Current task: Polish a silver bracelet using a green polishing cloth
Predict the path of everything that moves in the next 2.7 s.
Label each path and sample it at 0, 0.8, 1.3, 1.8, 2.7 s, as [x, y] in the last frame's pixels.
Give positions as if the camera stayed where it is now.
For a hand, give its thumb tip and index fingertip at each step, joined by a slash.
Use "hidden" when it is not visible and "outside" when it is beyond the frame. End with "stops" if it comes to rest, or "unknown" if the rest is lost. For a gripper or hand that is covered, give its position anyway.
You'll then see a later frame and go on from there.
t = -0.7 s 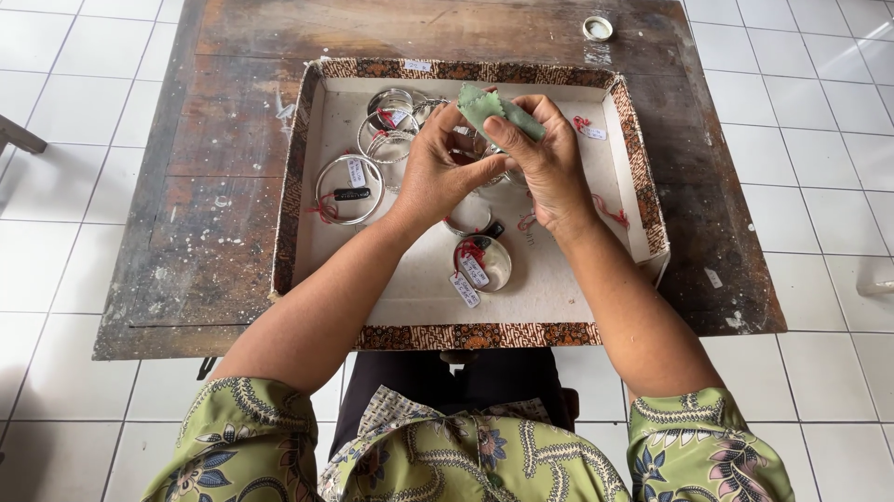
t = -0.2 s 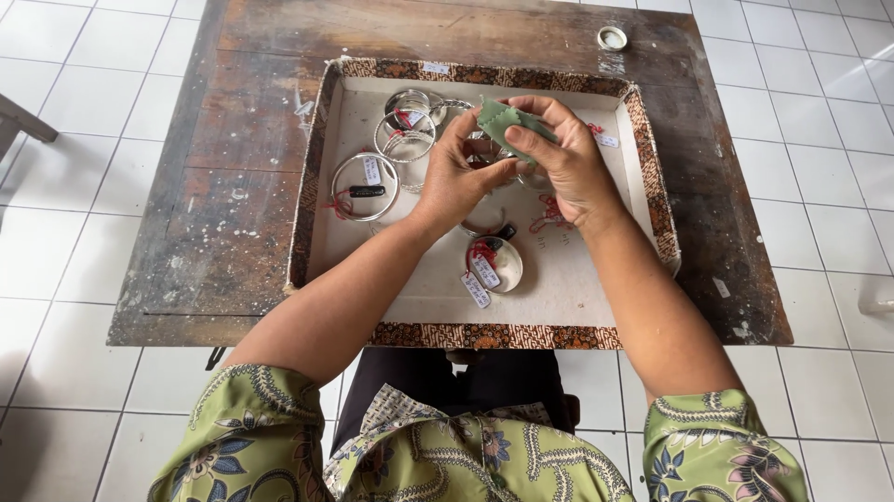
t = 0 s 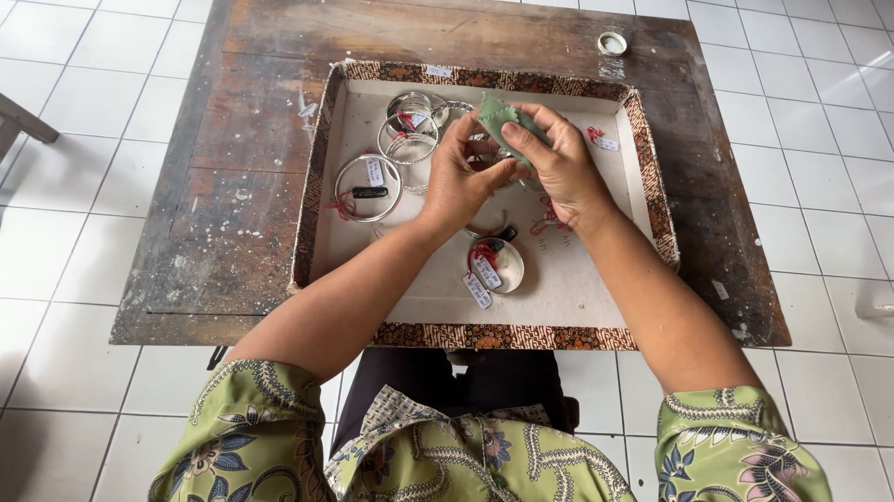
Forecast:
green polishing cloth: [508, 124] [515, 127] [520, 136] [526, 129] [520, 155]
silver bracelet with black stone: [487, 151] [496, 150] [496, 156] [497, 151] [518, 161]
left hand: [536, 161]/[505, 111] [523, 160]/[500, 108] [527, 163]/[508, 110] [515, 169]/[508, 100] [533, 191]/[530, 119]
right hand: [508, 122]/[507, 109] [520, 118]/[509, 109] [517, 135]/[515, 118] [524, 136]/[523, 119] [512, 157]/[536, 131]

